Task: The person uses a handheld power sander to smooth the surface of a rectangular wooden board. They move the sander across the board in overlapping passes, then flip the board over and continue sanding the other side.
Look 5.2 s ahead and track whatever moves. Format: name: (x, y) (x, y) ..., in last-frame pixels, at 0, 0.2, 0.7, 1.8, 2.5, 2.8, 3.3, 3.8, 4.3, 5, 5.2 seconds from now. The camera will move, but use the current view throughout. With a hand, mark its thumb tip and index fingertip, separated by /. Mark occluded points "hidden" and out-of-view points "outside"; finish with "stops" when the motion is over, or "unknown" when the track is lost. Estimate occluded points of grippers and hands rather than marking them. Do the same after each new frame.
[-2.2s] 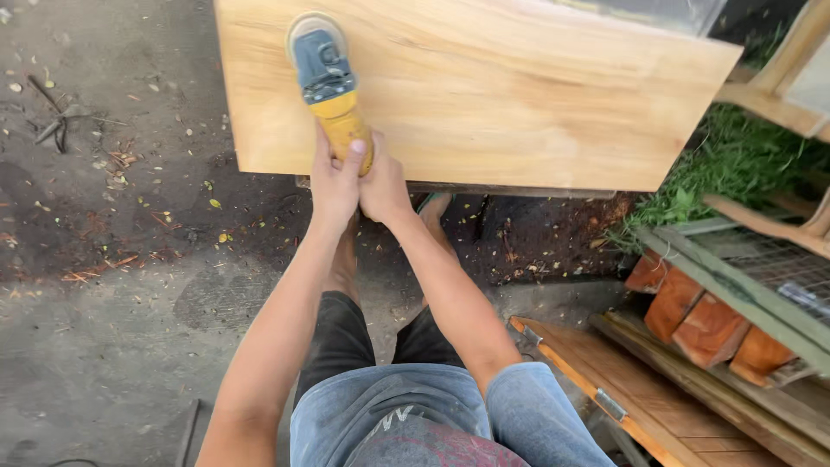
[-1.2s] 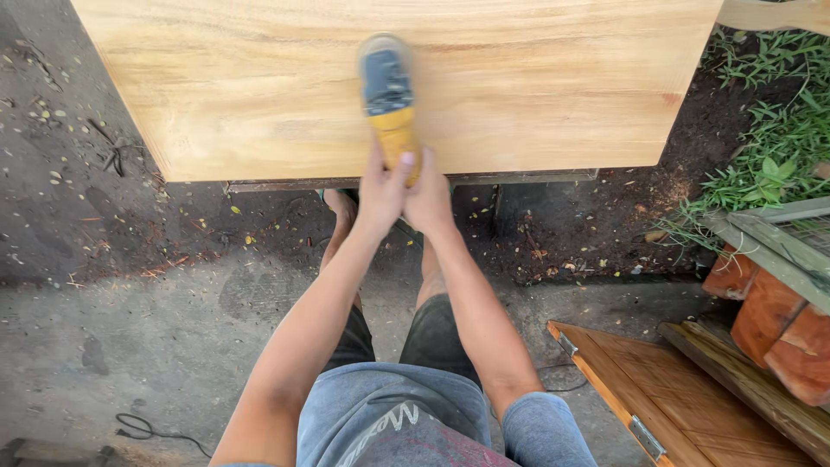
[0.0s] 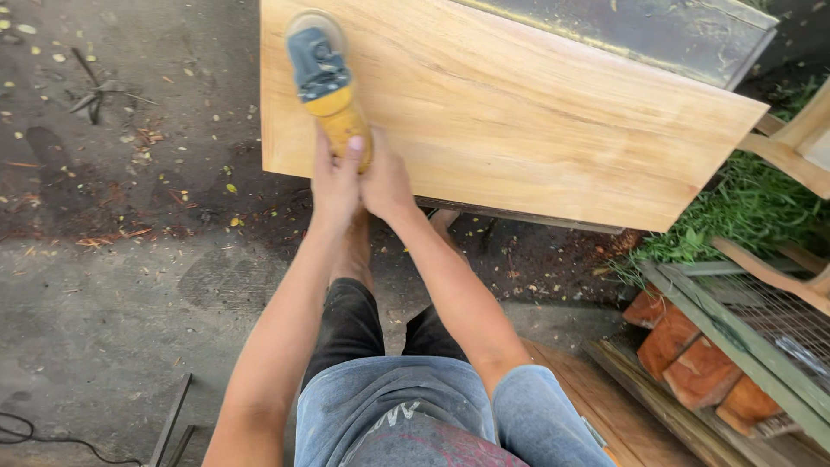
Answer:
yellow and gray power sander: (329, 97) (368, 118) (598, 160) (301, 66) (553, 118) (646, 140) (527, 112) (305, 54) (471, 98) (711, 170) (677, 141)
left hand: (362, 141)/(338, 111) (391, 159)/(359, 124) (606, 201)/(571, 158) (330, 110)/(305, 80) (561, 161)/(524, 121) (644, 180)/(609, 136) (532, 157)/(490, 113) (331, 100)/(301, 67) (483, 142)/(445, 104) (695, 203)/(676, 160) (677, 178)/(657, 141)
right hand: (345, 156)/(366, 125) (366, 174)/(395, 145) (568, 198)/(583, 189) (311, 133)/(338, 97) (526, 165)/(549, 151) (608, 175)/(614, 169) (495, 161)/(515, 145) (307, 124)/(336, 90) (444, 155)/(476, 133) (676, 195)/(675, 192) (658, 183)/(668, 170)

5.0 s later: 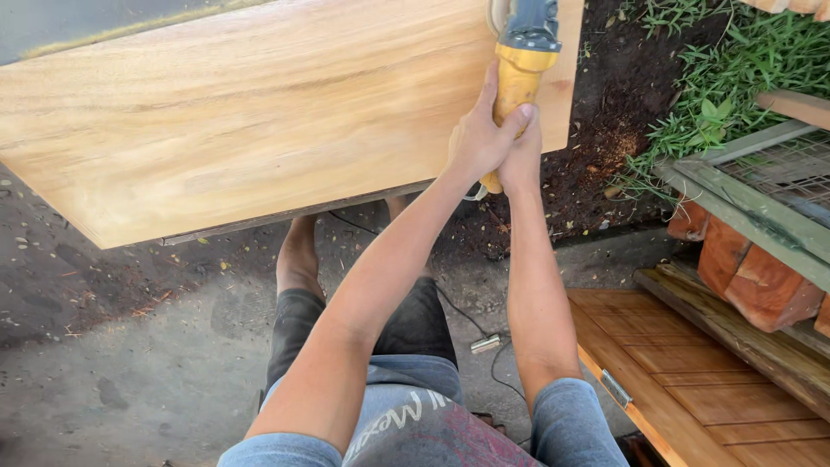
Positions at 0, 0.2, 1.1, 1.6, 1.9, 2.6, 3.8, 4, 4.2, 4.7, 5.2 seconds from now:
yellow and gray power sander: (527, 57) (430, 60) (553, 51) (571, 145) (557, 129) (564, 191) (500, 214) (472, 226) (441, 232) (509, 206) (571, 203)
left hand: (523, 113)/(483, 68) (456, 104)/(419, 70) (565, 99)/(525, 55) (573, 183)/(544, 139) (563, 173)/(536, 127) (563, 228)/(534, 184) (515, 255)/(491, 212) (482, 267)/(463, 224) (454, 278)/(436, 234) (520, 246)/(488, 206) (581, 239)/(546, 202)
right hand: (494, 115)/(505, 107) (437, 124)/(455, 95) (532, 109)/(549, 99) (539, 182)/(560, 171) (526, 173)/(548, 159) (535, 221)/(554, 210) (476, 257)/(501, 229) (451, 268)/(476, 238) (427, 279)/(451, 248) (494, 246)/(515, 222) (551, 243)/(573, 218)

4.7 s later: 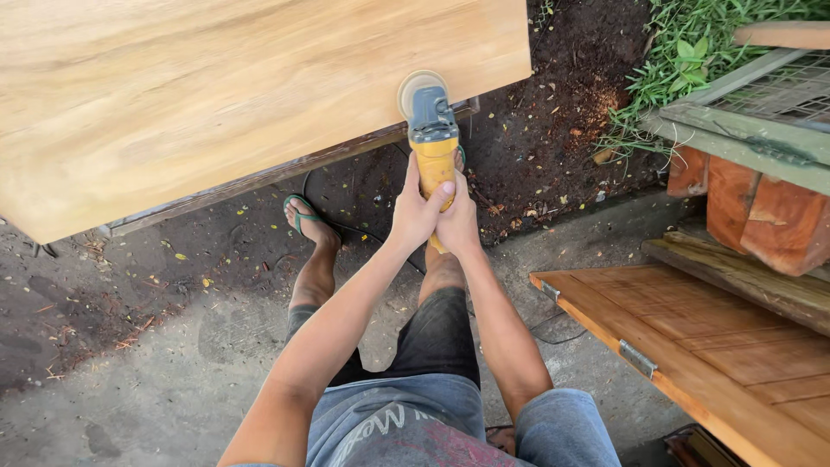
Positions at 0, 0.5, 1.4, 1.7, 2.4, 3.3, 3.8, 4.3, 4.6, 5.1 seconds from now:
yellow and gray power sander: (433, 144) (506, 135) (466, 150) (523, 125) (518, 128) (508, 133) (501, 156) (474, 147) (413, 158) (434, 151)
left hand: (450, 184)/(412, 148) (522, 172)/(479, 138) (503, 176)/(468, 148) (534, 166)/(493, 130) (540, 161)/(500, 128) (538, 163)/(491, 132) (531, 184)/(490, 152) (498, 181)/(455, 149) (430, 191)/(389, 161) (452, 187)/(413, 156)
right hand: (426, 193)/(446, 165) (490, 182)/(512, 153) (470, 193)/(485, 163) (502, 174)/(523, 150) (503, 172)/(523, 148) (497, 177)/(514, 152) (490, 196)/(509, 171) (464, 195)/(484, 168) (401, 197)/(419, 170) (423, 196)/(444, 164)

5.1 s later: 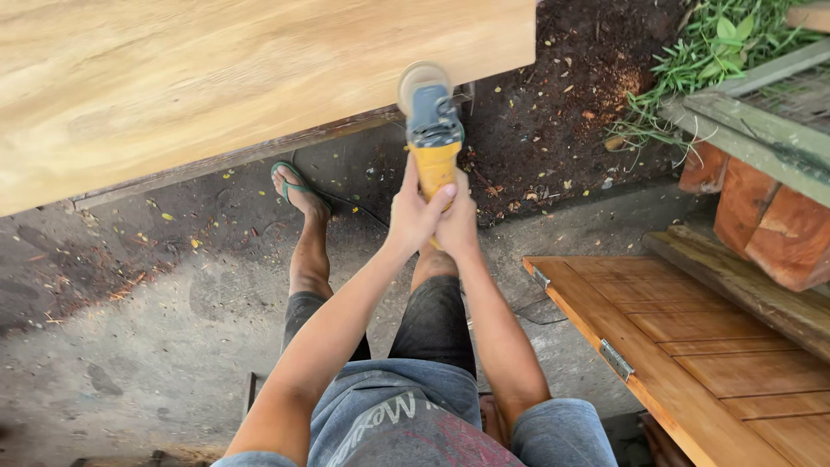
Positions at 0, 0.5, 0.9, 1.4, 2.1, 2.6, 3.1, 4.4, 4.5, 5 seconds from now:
yellow and gray power sander: (434, 149) (507, 129) (366, 150) (207, 178) (452, 121) (455, 100) (265, 136) (476, 78) (473, 86) (454, 86)
left hand: (449, 190)/(413, 151) (517, 174)/(479, 129) (381, 188)/(341, 153) (246, 203)/(222, 175) (468, 165)/(424, 128) (467, 144)/(422, 100) (308, 159)/(283, 134) (491, 126)/(445, 85) (485, 130)/(436, 94) (482, 123)/(436, 85)
right hand: (419, 196)/(444, 164) (486, 176)/(501, 159) (358, 199)/(380, 163) (235, 222)/(247, 179) (438, 173)/(466, 141) (438, 157)/(461, 127) (295, 178)/(309, 137) (457, 139)/(487, 105) (452, 142)/(480, 107) (442, 142)/(472, 106)

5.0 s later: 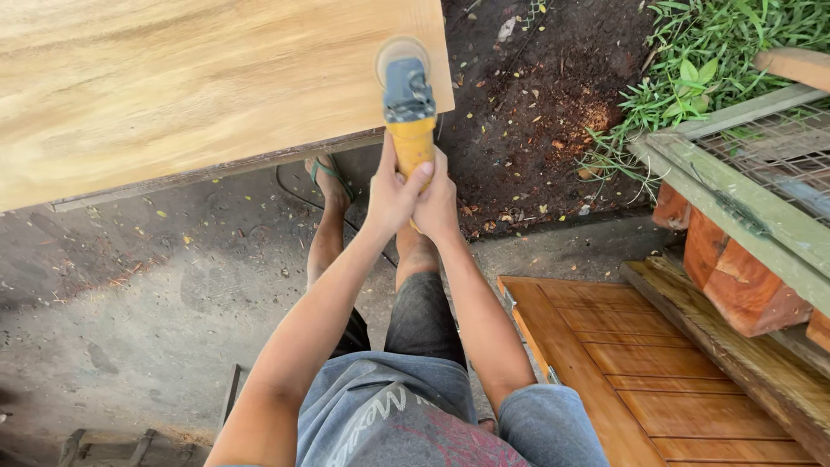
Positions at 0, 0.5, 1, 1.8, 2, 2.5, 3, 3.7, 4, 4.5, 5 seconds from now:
yellow and gray power sander: (411, 125) (404, 91) (329, 98) (128, 172) (182, 144) (366, 78) (338, 68) (437, 72) (343, 96) (159, 129) (304, 77)
left hand: (432, 163)/(394, 122) (432, 128)/(385, 87) (345, 142)/(305, 107) (171, 193)/(154, 170) (223, 175)/(203, 150) (383, 124)/(348, 93) (364, 106)/(329, 74) (440, 120)/(401, 81) (360, 136)/(325, 108) (192, 155)/(175, 131) (317, 119)/(285, 94)
right hand: (399, 175)/(429, 143) (402, 146)/(432, 115) (329, 155)/(351, 121) (161, 217)/(172, 170) (197, 193)/(216, 143) (360, 134)/(387, 95) (341, 124)/(365, 81) (413, 126)/(444, 97) (339, 149)/(366, 111) (185, 177)/(202, 129) (311, 137)/(338, 106)

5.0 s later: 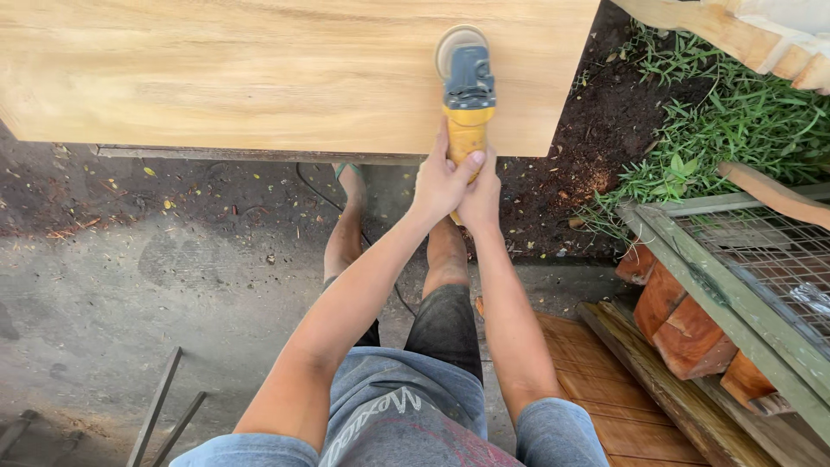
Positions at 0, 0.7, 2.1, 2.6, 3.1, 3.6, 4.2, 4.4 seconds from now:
yellow and gray power sander: (468, 113) (358, 91) (458, 69) (533, 83) (327, 57) (451, 70) (457, 57) (392, 42)
left hand: (480, 156)/(437, 119) (373, 135)/(336, 103) (478, 112)/(441, 72) (534, 131)/(497, 82) (359, 104)/(322, 66) (466, 115)/(423, 79) (468, 104)/(428, 63) (419, 94)/(383, 58)
right hand: (450, 164)/(478, 144) (352, 146)/(377, 120) (447, 131)/(475, 102) (496, 139)/(518, 123) (340, 125)/(362, 84) (434, 130)/(464, 102) (437, 123)/(458, 101) (403, 113)/(426, 76)

